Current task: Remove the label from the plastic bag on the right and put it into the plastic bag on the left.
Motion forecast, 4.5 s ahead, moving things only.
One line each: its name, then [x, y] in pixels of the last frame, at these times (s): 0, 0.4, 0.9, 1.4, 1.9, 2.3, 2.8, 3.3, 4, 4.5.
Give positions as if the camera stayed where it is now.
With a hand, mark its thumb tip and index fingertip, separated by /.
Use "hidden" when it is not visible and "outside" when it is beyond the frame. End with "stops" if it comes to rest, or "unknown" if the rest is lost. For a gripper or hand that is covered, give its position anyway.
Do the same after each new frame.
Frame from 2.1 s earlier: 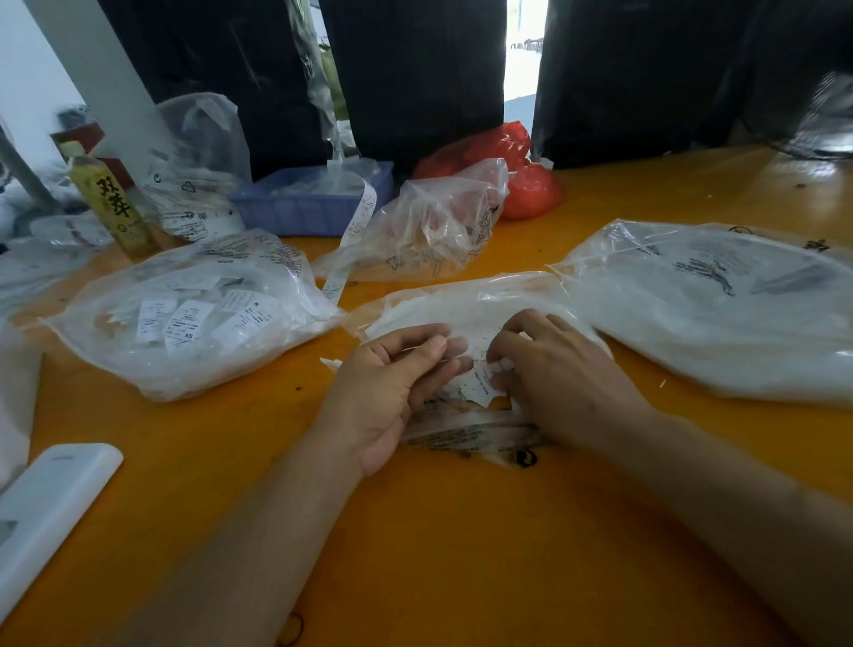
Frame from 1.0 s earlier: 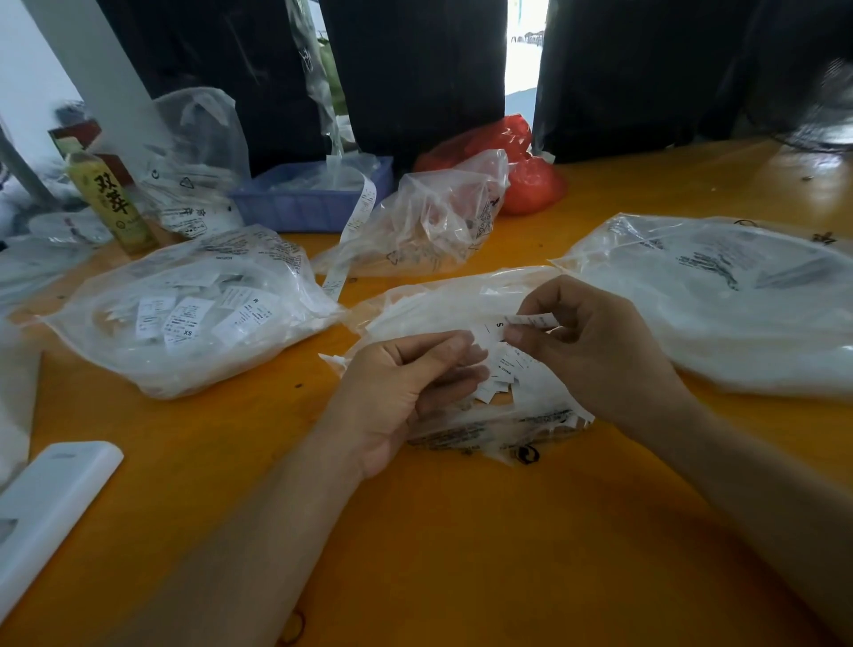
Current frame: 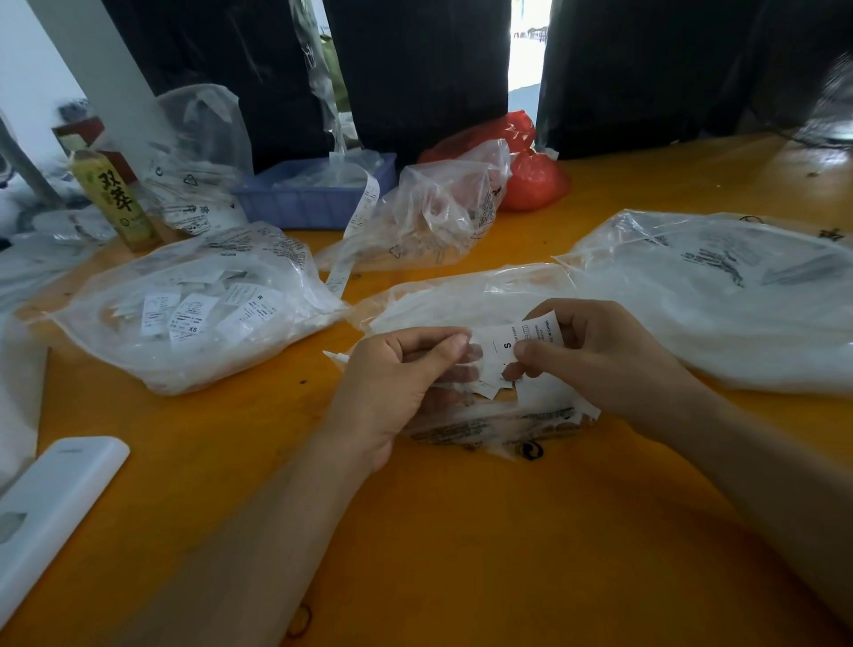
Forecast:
white printed label (size S): [528, 335] [514, 344] [470, 360] [480, 333] [480, 320] [377, 267] [284, 288] [199, 307] stops
left hand: [466, 337]/[472, 328] [481, 346]/[483, 332] [474, 336]/[475, 324] [466, 331]/[462, 314] [463, 326]/[462, 290] [362, 277]/[368, 265] [219, 303]/[187, 321] [379, 280]/[396, 291] [461, 316]/[467, 324] [481, 335]/[487, 333]
right hand: [515, 345]/[513, 348] [503, 350]/[503, 354] [496, 338]/[492, 328] [510, 325]/[516, 316] [517, 317]/[525, 302] [526, 306]/[521, 301] [542, 299]/[530, 295] [639, 249]/[632, 253] [624, 238]/[615, 231] [496, 324]/[499, 331]

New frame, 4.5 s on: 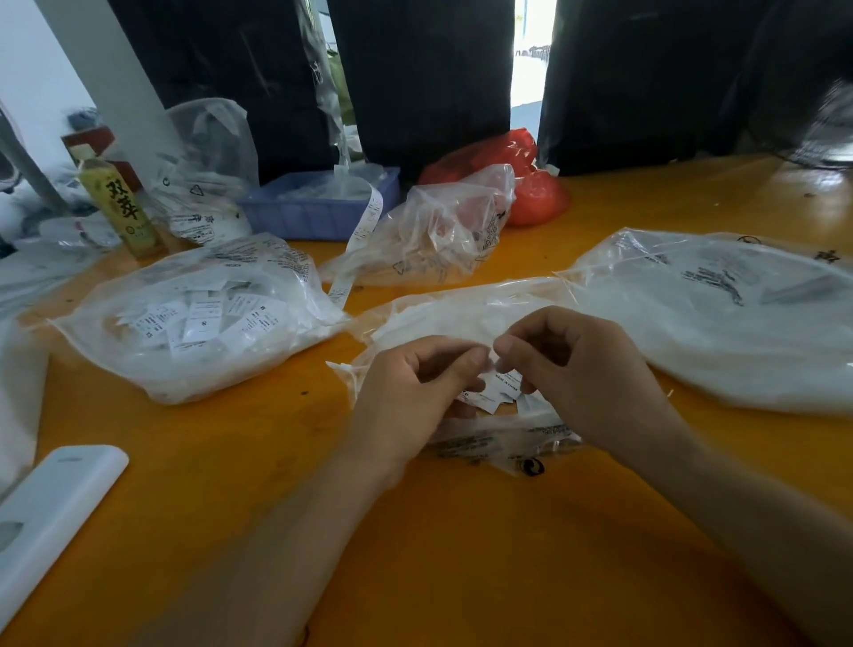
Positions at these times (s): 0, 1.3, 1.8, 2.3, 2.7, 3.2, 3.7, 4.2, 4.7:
white printed label (size L): hidden [526, 319] [541, 323] [551, 303] [547, 309] [526, 334] [519, 346] [534, 316] [522, 322]
left hand: [483, 350]/[489, 348] [461, 341]/[469, 342] [463, 349]/[469, 346] [469, 359]/[472, 345] [476, 364]/[479, 347] [487, 364]/[480, 348] [486, 369]/[482, 354] [492, 368]/[487, 351] [498, 374]/[492, 355]
right hand: [498, 339]/[500, 347] [513, 316]/[524, 332] [535, 317]/[523, 321] [557, 308]/[535, 296] [553, 310]/[542, 310] [518, 325]/[516, 326] [517, 339]/[517, 340] [526, 326]/[534, 313] [511, 324]/[508, 314]

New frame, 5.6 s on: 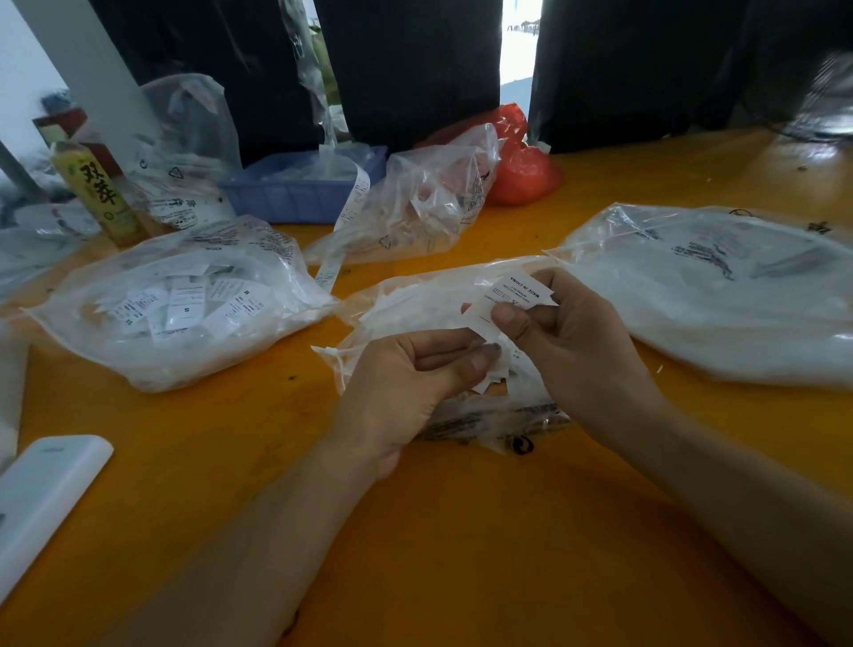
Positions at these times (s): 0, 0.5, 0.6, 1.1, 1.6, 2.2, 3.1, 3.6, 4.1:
white printed label (size L): [508, 304] [505, 307] [506, 309] [520, 318] [532, 301] [531, 304] [503, 326] [466, 357] [475, 321]
left hand: [491, 357]/[487, 335] [470, 337]/[473, 322] [468, 332]/[464, 322] [457, 330]/[459, 322] [468, 337]/[462, 321] [468, 347]/[470, 320] [464, 346]/[472, 322] [461, 338]/[466, 317] [446, 338]/[444, 308]
right hand: [496, 305]/[496, 296] [498, 314]/[494, 299] [497, 318]/[495, 299] [493, 327]/[506, 323] [501, 308]/[520, 304] [501, 310]/[518, 306] [490, 328]/[499, 306] [490, 333]/[483, 324] [507, 310]/[513, 290]

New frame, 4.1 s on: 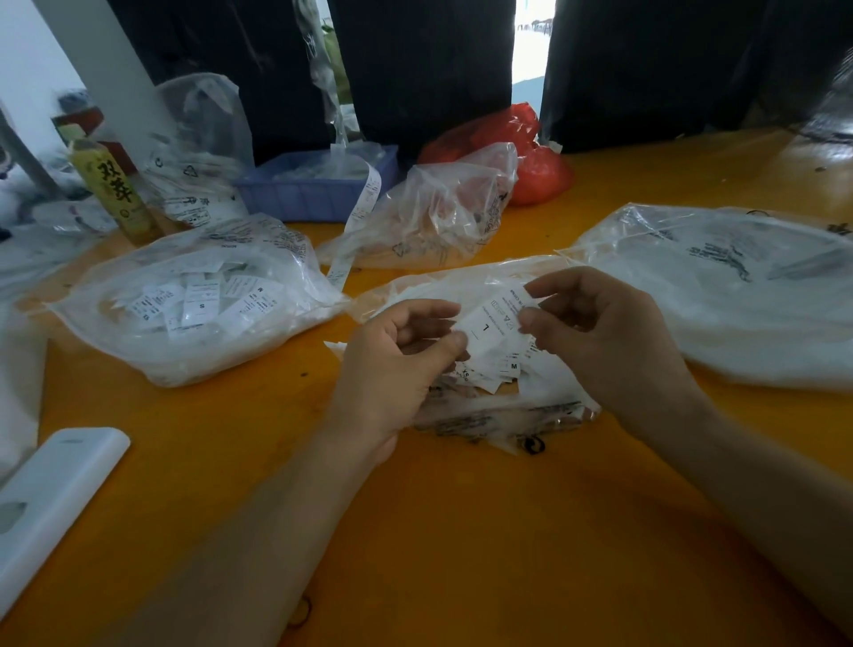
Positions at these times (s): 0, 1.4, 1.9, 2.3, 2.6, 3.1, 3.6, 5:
white printed label (size L): [490, 320] hidden [189, 297] stops
left hand: [459, 337]/[457, 307] [227, 291]/[195, 283] [335, 273]/[331, 269] [504, 312]/[493, 300] [486, 334]/[486, 320] [474, 326]/[468, 318] [451, 308]/[455, 313] [453, 321]/[462, 313]
right hand: [521, 310]/[527, 290] [725, 302]/[710, 304] [717, 245]/[695, 228] [530, 311]/[532, 294] [502, 325]/[499, 294] [478, 354]/[489, 350] [511, 312]/[520, 323] [518, 307]/[534, 315]

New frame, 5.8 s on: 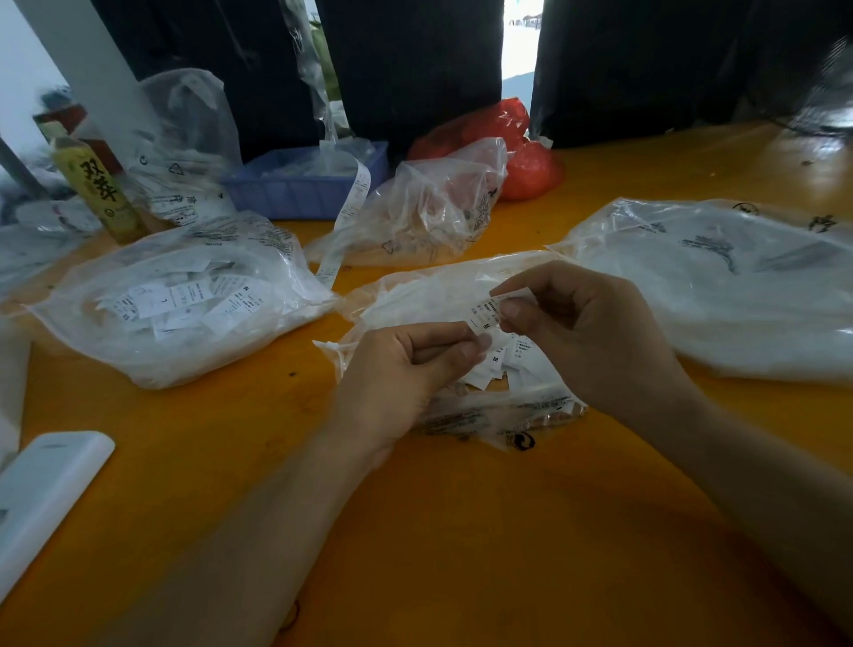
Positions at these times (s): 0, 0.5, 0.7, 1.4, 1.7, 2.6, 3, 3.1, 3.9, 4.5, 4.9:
white printed label (size M): [498, 311] [488, 329] [484, 329] [512, 303] [497, 311] [472, 345] [458, 366] [461, 362] [164, 291] [172, 295] [179, 298]
left hand: [480, 347]/[477, 331] [467, 344]/[470, 320] [470, 342]/[467, 315] [471, 347]/[463, 328] [475, 349]/[467, 327] [469, 333]/[465, 319] [474, 328]/[467, 315] [470, 327]/[462, 311] [196, 309]/[187, 318] [252, 266]/[232, 270] [389, 285]/[403, 300]
right hand: [506, 303]/[496, 291] [499, 316]/[485, 309] [504, 311]/[490, 305] [519, 294]/[509, 287] [509, 302]/[498, 290] [488, 327]/[482, 319] [482, 343]/[475, 337] [485, 336]/[480, 333] [545, 274]/[536, 271] [728, 279]/[709, 300] [736, 282]/[719, 303]

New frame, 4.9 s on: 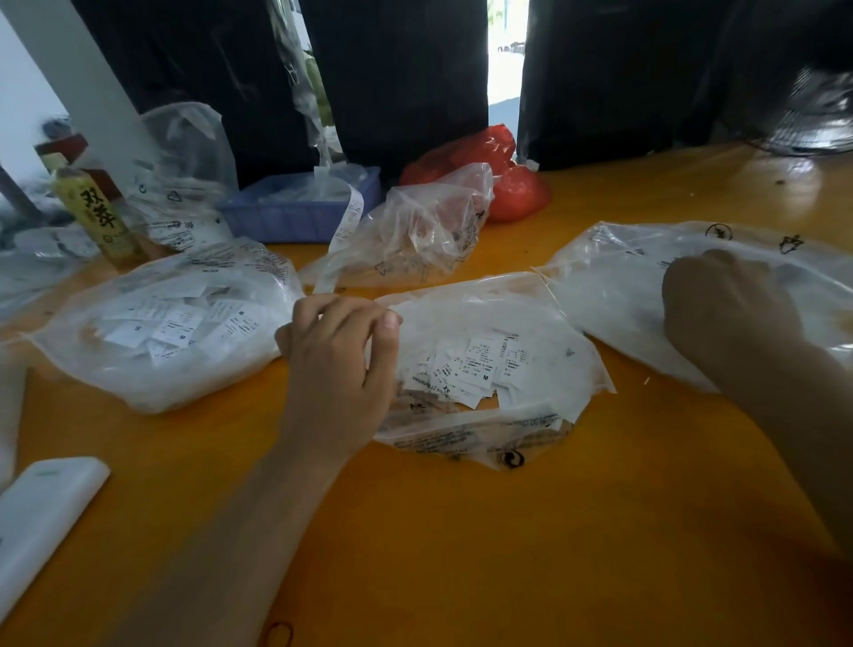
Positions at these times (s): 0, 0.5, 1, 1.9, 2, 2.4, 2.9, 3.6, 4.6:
white printed label: hidden hidden hidden hidden hidden hidden hidden [498, 362] [509, 332]
left hand: [380, 310]/[394, 323] [404, 315]/[422, 317] [467, 343]/[464, 314] [434, 340]/[427, 335] [443, 344]/[435, 337] [441, 346]/[434, 338] [435, 344]/[436, 331] [439, 348]/[434, 336] [443, 361]/[440, 346]
right hand: [712, 301]/[697, 321] [594, 256]/[596, 257] [493, 330]/[490, 338] [571, 268]/[576, 294] [631, 247]/[643, 278] [652, 291]/[691, 293] [474, 366]/[472, 339] [473, 364]/[480, 337] [491, 333]/[504, 348]

